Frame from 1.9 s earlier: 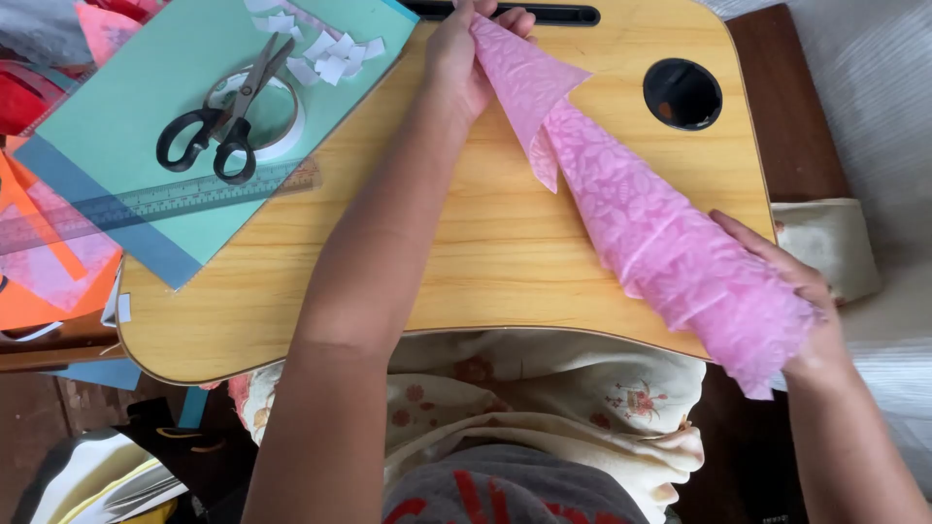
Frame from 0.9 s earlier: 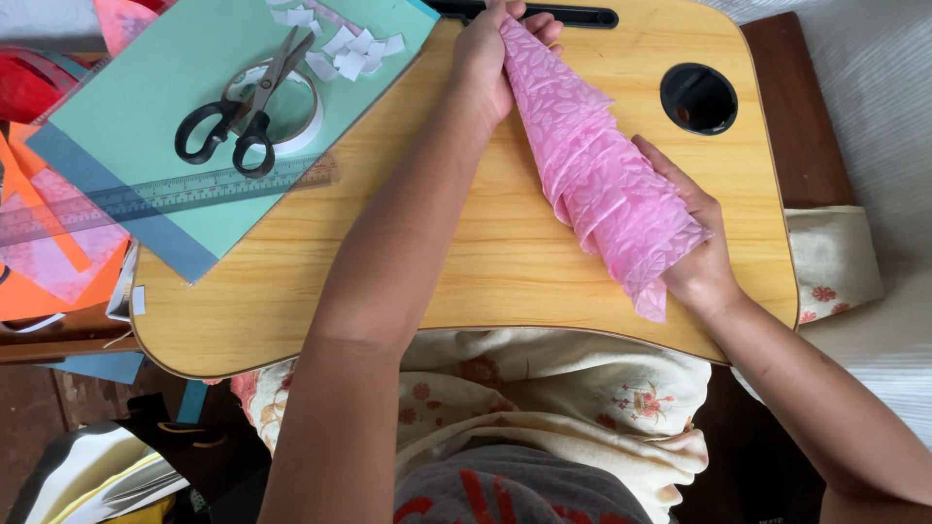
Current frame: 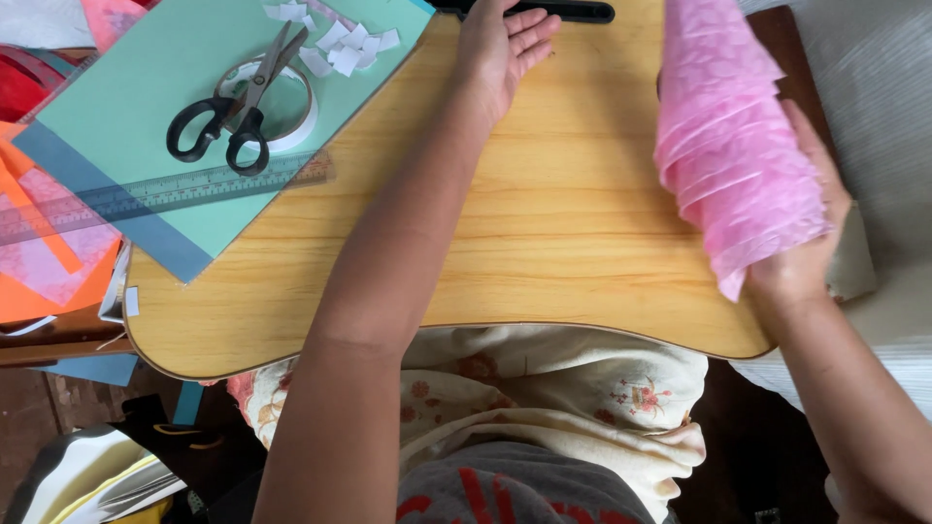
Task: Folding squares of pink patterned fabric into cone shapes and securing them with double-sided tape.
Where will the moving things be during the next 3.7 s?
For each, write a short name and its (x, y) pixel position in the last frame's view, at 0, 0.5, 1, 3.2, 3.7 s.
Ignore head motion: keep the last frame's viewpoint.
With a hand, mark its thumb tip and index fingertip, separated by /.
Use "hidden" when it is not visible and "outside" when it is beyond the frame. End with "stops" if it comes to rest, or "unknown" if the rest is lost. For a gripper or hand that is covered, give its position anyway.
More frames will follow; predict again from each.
stack of pink fabric cones: (731, 146) (738, 151) (735, 144) (701, 144) (701, 144)
white tape backing scraps: (342, 44) (342, 44) (342, 44) (342, 44) (297, 39)
left hand: outside outside (558, 11)/(562, 16) (286, 85)/(230, 47) (251, 127)/(234, 66)
right hand: (771, 155)/(790, 105) (774, 215)/(786, 130) (772, 210)/(799, 146) (432, 122)/(419, 83) (341, 91)/(311, 50)

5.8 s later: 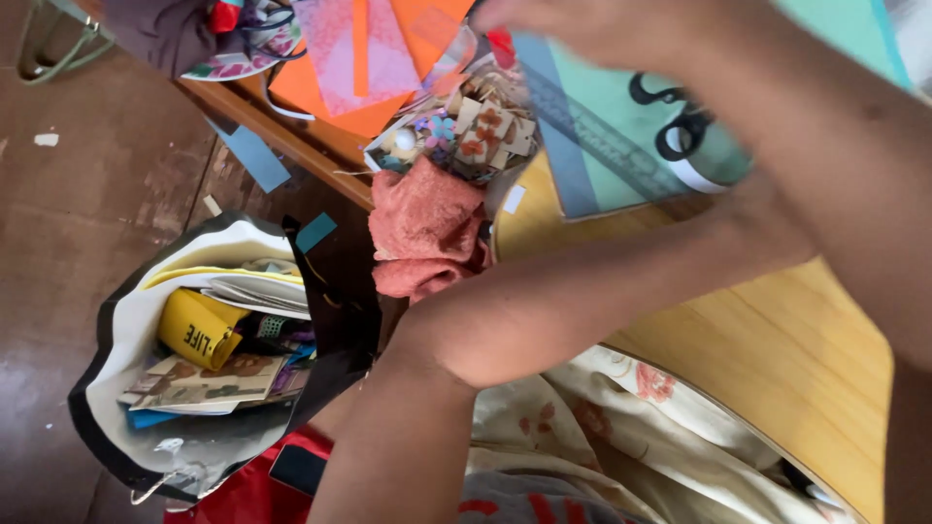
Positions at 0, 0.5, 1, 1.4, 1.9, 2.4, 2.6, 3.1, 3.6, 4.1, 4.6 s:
pink patterned fabric square: (357, 51) (357, 51) (357, 51) (357, 51) (366, 55) (280, 12) outside (702, 96) (756, 113) (747, 125) (737, 129)
black-handled scissors: (673, 114) (673, 114) (681, 97) (685, 89) (701, 93) (707, 96) (709, 94) hidden hidden hidden hidden
white paper sheet: hidden hidden hidden hidden hidden hidden hidden hidden (211, 14) (297, 56) (343, 78)
iridescent pink sheet: hidden hidden hidden hidden hidden hidden hidden hidden hidden (280, 35) (368, 63)
right hand: (497, 62)/(488, 73) (408, 155)/(425, 128) (519, 68)/(522, 65) (716, 122)/(712, 74) (720, 129)/(723, 80) (733, 127)/(730, 81) (800, 70)/(770, 18) (766, 116)/(767, 102) (837, 131)/(812, 124) (843, 140)/(823, 142) (832, 142)/(817, 145)

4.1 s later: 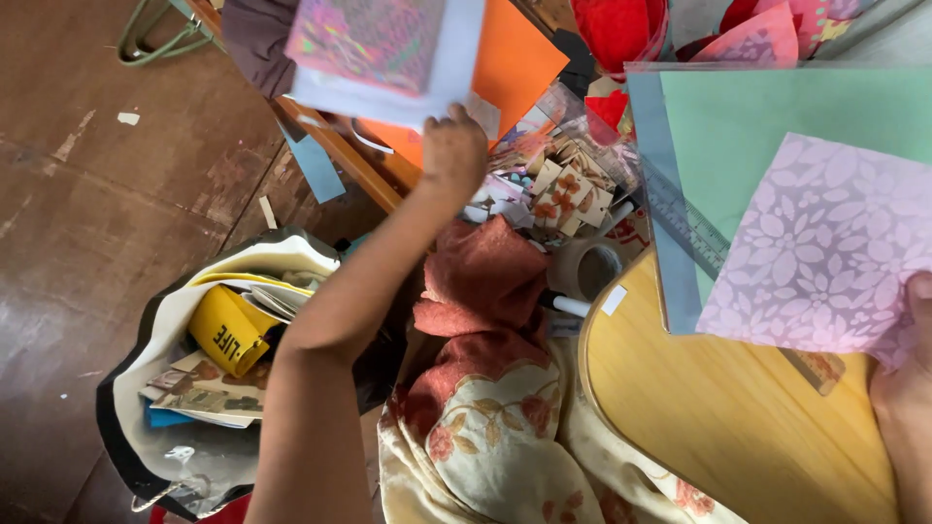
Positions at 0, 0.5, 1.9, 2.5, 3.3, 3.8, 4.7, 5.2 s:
pink patterned fabric square: (827, 247) (818, 251) (815, 255) (810, 256) outside outside outside outside
white paper sheet: (390, 65) (443, 22) stops
iridescent pink sheet: (371, 32) (449, 79) (458, 84) (475, 80) (469, 54) stops
left hand: (462, 143)/(454, 127) (400, 111)/(350, 64) (379, 97)/(372, 77) (395, 66)/(394, 54) unknown
right hand: (924, 289)/(899, 283) (914, 290)/(894, 286) (903, 289)/(876, 265) (904, 291)/(873, 267) outside outside outside outside

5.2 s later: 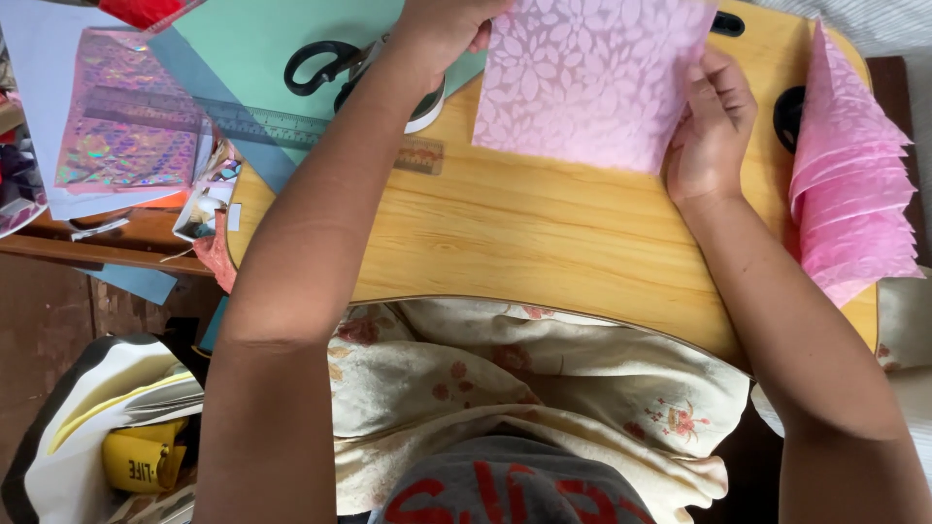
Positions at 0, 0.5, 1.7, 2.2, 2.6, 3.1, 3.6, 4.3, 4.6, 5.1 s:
pink patterned fabric square: (590, 80) (550, 112) (552, 166) stops
black-handled scissors: (342, 70) (337, 57) (379, 48) (386, 39) (328, 63) (311, 51) (282, 89) (286, 100) stops
roll of white double-sided tape: (419, 102) (419, 102) (419, 102) (419, 102) (419, 102) (419, 102) (419, 102) (530, 72) (558, 68) (553, 62)
right hand: (689, 73)/(685, 61) (599, 135)/(589, 99) (619, 36)/(623, 30) unknown

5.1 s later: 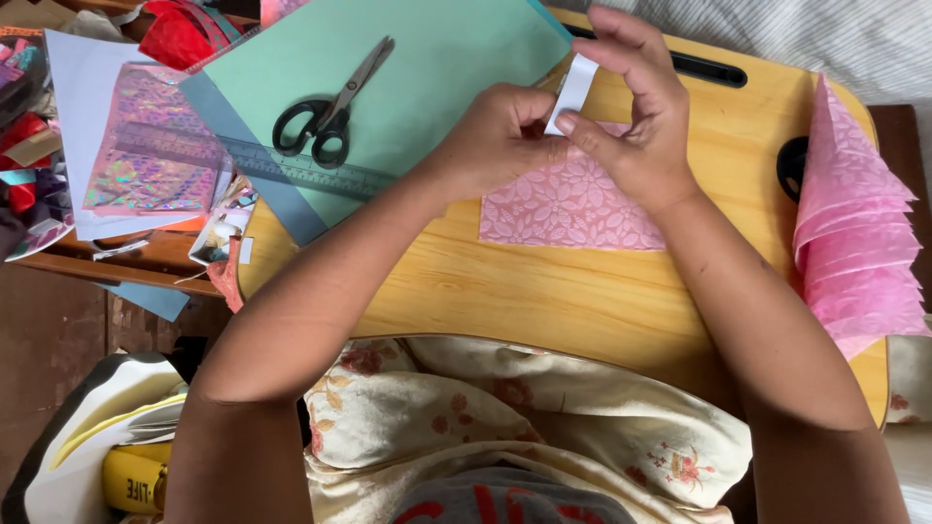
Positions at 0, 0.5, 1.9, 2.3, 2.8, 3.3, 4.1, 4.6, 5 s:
black-handled scissors: (329, 114) (329, 114) (375, 66) (437, 98) (449, 115) (463, 115) (469, 123) stops
roll of white double-sided tape: (571, 99) (562, 134) (569, 139) (558, 150) (538, 160) stops
left hand: (567, 147)/(549, 153) (465, 113)/(469, 55) (368, 105)/(350, 48) (366, 123)/(426, 60) (386, 134)/(452, 77) (402, 135)/(467, 79) (410, 149)/(468, 85) (416, 149)/(470, 89) (422, 136)/(471, 94)
right hand: (554, 121)/(572, 49) (570, 125)/(584, 48) (568, 144)/(579, 54) (562, 158)/(568, 68) (546, 172)/(542, 86) (547, 177)/(545, 90) (552, 171)/(548, 85) (552, 166)/(550, 76) (557, 163)/(553, 72)

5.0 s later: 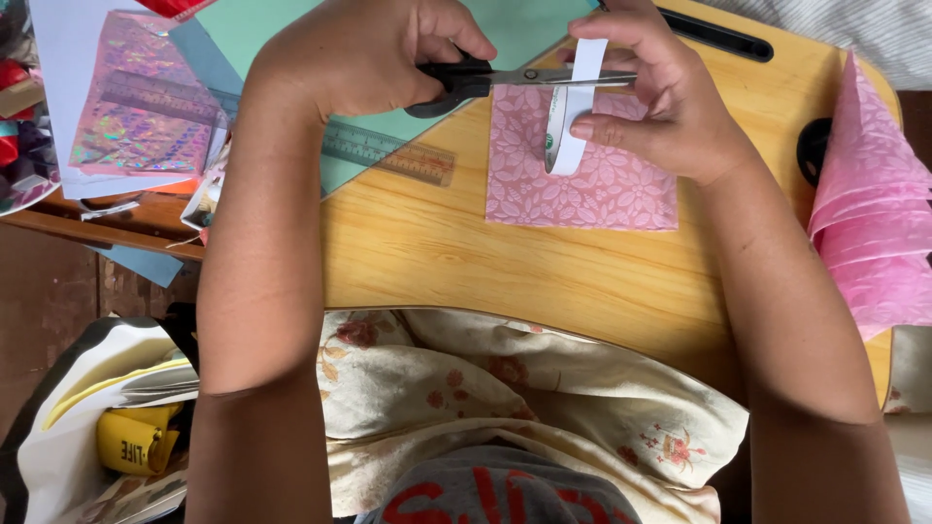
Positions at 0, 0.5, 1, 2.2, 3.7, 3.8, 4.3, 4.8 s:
pink patterned fabric square: (581, 167) (581, 167) (581, 167) (581, 167) (614, 115) (580, 169) (575, 194) (575, 194)
black-handled scissors: (492, 79) (414, 13) outside (362, 26) stops
roll of white double-sided tape: (568, 125) (578, 99) (458, 32) hidden (410, 28) stops
small piece of white tape: (590, 58) outside hidden (651, 109) hidden (597, 46) (652, 159) (635, 183)
left hand: (433, 101)/(486, 56) (389, 60)/outside (375, 60)/(366, 6) unknown
right hand: (575, 135)/(579, 32) (596, 95)/outside (476, 19)/(494, 19) (797, 111)/(664, 87) (693, 176)/(698, 171) (674, 215)/(660, 210) (662, 191)/(695, 118) (639, 241)/(723, 98)

